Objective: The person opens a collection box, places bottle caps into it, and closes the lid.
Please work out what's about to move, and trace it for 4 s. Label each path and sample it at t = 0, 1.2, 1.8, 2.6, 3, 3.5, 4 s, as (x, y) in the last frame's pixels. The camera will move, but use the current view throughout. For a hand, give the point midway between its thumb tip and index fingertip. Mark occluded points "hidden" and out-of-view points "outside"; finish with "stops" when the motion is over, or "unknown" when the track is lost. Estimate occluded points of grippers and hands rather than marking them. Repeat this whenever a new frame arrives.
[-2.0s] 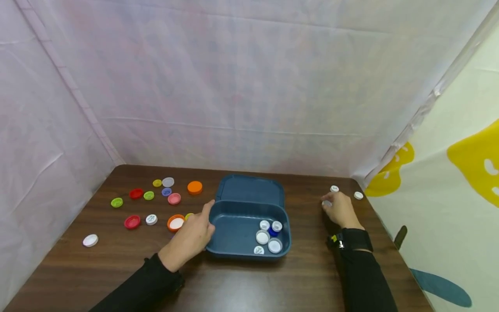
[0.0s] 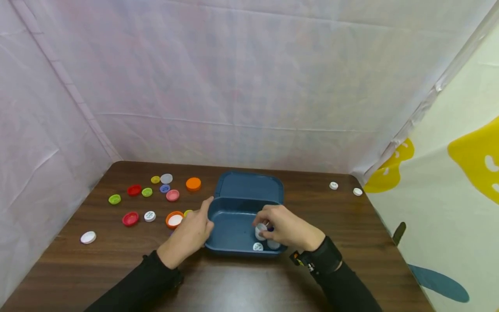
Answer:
small white bottle cap: (261, 229) (253, 241) stops
small white bottle cap: (334, 185) (334, 185) (333, 186) (332, 186) (327, 190) (318, 194) (301, 192)
right hand: (254, 230) (274, 199) (312, 184) (325, 186) (322, 187) (314, 192) (297, 191)

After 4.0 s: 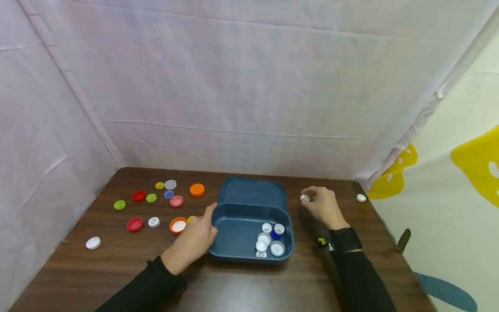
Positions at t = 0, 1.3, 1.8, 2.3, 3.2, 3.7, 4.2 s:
small white bottle cap: (304, 198) (264, 238) stops
right hand: (300, 196) (265, 219) (281, 201) (310, 193) (342, 199) (346, 202) (344, 200)

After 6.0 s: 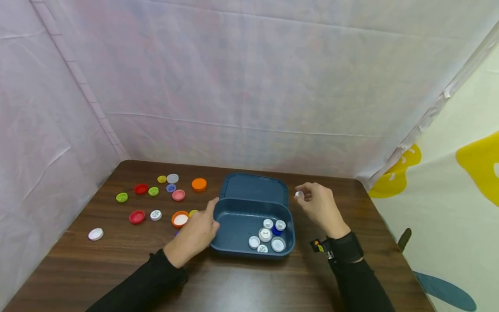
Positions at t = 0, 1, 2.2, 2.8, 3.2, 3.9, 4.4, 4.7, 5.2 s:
small white bottle cap: (299, 195) (267, 223) stops
large orange cap with white liner: (180, 219) (180, 219) (180, 219) (180, 219) (182, 219) (185, 218) (186, 216) (187, 215) (188, 213)
left hand: (216, 209) (216, 210) (216, 209) (215, 209) (206, 207) (186, 217) stops
right hand: (294, 193) (270, 214) (283, 215) stops

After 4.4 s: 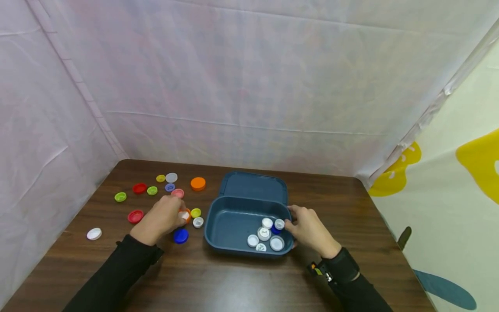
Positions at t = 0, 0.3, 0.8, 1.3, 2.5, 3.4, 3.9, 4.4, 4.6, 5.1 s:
large orange cap with white liner: (185, 216) (186, 215) (187, 212) (194, 204) (232, 236) stops
small yellow bottle cap: (196, 212) (196, 212) (196, 212) (196, 212) (196, 212) (196, 212) (196, 212) (196, 213) (197, 207) (226, 219)
left hand: (184, 216) (183, 219) (184, 217) (196, 207) (235, 229) (203, 200) (199, 213) (199, 216) (200, 209) (228, 222)

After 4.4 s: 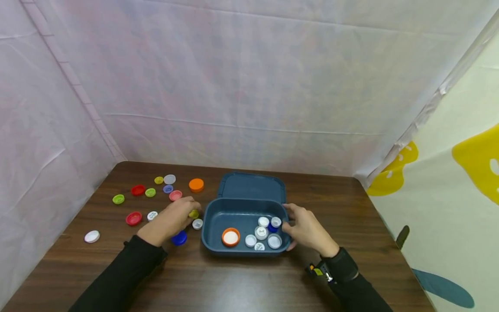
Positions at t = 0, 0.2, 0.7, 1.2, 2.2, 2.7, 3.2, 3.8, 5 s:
small yellow bottle cap: (193, 214) (195, 208) (224, 220) (243, 246) stops
large solid orange cap: (196, 185) (196, 185) (196, 185) (196, 185) (198, 184) (199, 184) (197, 188) (205, 184) (248, 223)
left hand: (198, 217) (198, 210) (226, 222) (233, 231) (212, 193) (204, 184) (199, 189) (209, 186) (240, 219)

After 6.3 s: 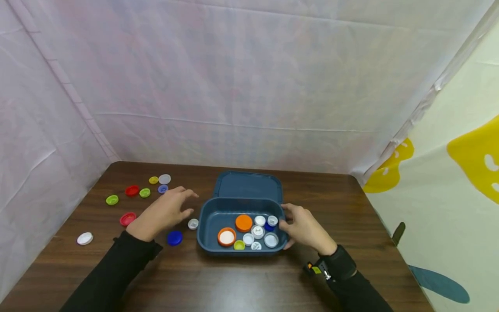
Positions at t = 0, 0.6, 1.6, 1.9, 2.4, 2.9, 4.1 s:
small white bottle cap: (193, 224) (193, 227) (192, 222) (192, 206) (212, 212) (217, 226) (217, 226)
left hand: (196, 205) (195, 221) (196, 223) (196, 210) (214, 214) (218, 220) (186, 196)

